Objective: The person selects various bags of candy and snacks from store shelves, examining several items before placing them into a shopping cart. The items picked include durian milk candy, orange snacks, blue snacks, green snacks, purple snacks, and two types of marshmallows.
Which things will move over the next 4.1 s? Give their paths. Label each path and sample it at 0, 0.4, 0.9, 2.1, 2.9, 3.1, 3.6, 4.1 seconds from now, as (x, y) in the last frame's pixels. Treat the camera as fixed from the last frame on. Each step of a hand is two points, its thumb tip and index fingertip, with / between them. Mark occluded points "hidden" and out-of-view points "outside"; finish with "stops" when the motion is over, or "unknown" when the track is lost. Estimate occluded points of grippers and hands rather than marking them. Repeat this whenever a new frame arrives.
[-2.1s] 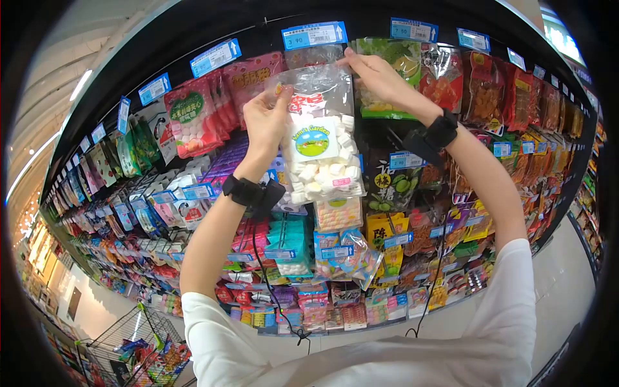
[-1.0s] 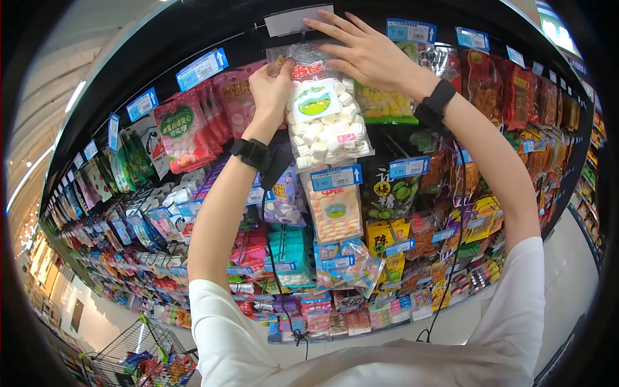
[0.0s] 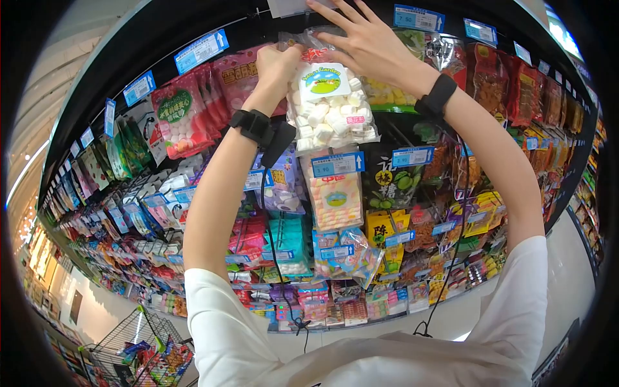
clear bag of white marshmallows: (327, 93) (323, 92) (325, 93) (328, 94) (321, 87) (316, 86) (315, 86) (311, 100)
blue 3.90 price tag: (301, 6) (302, 2) (302, 3) (301, 9) (309, 27) stops
left hand: (299, 48)/(297, 51) (302, 35)/(293, 46) (299, 32)/(297, 44) (305, 36)/(300, 43) (323, 86)/(263, 65) (326, 106)/(285, 66) (332, 108)/(283, 73) (151, 308)/(157, 263)
right hand: (331, 52)/(325, 32) (329, 53)/(325, 30) (329, 56)/(327, 33) (333, 57)/(334, 36) (345, 103)/(362, 72) (328, 128)/(339, 69) (321, 124)/(335, 69) (461, 222)/(455, 199)

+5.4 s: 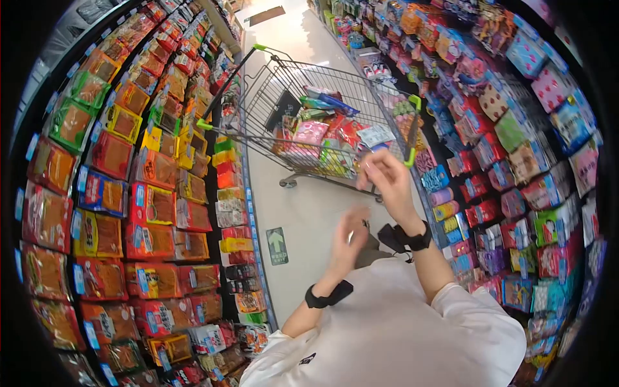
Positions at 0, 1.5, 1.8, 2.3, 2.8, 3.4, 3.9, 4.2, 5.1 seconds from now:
pink strawberry marshmallow bag: (309, 138) (306, 136) (292, 92) (328, 87) (431, 168) (499, 192) (502, 207) (481, 306) hidden
left hand: (361, 225)/(362, 211) (279, 95)/(279, 94) (290, 101)/(297, 87) (314, 94)/(314, 96) (400, 154)/(404, 161) (475, 168)/(479, 169) (470, 188)/(478, 192) (467, 266)/(473, 272) (582, 263)/(593, 244)
right hand: (367, 166)/(361, 165) (308, 142)/(316, 149) (302, 105)/(299, 103) (348, 96)/(358, 99) (443, 190)/(436, 195) (515, 254)/(505, 245) (508, 239)/(521, 236) (488, 333)/(490, 331) unknown

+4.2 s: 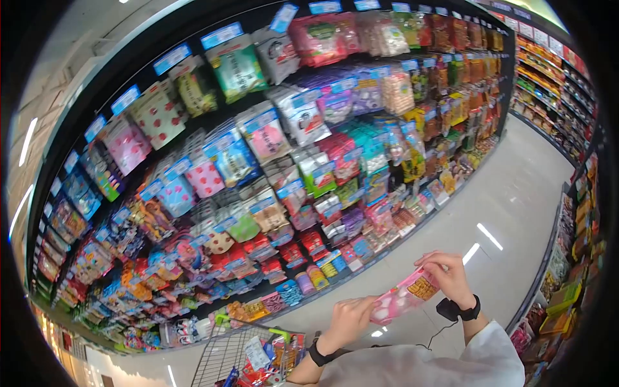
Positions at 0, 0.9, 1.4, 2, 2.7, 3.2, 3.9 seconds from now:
pink strawberry marshmallow bag: (404, 295) (342, 134) (377, 47) (376, 35) (372, 30) stops
blue 2.90 price tag: (325, 7) (325, 7) (325, 7) (367, 4) stops
left hand: (373, 307)/(376, 300) (348, 156)/(331, 141) (382, 58)/(370, 52) (381, 43)/(371, 41) (376, 36)/(366, 37) stops
right hand: (425, 267)/(422, 266) (510, 87)/(509, 84) (401, 10)/outside (386, 4)/outside outside outside outside/(366, 4)

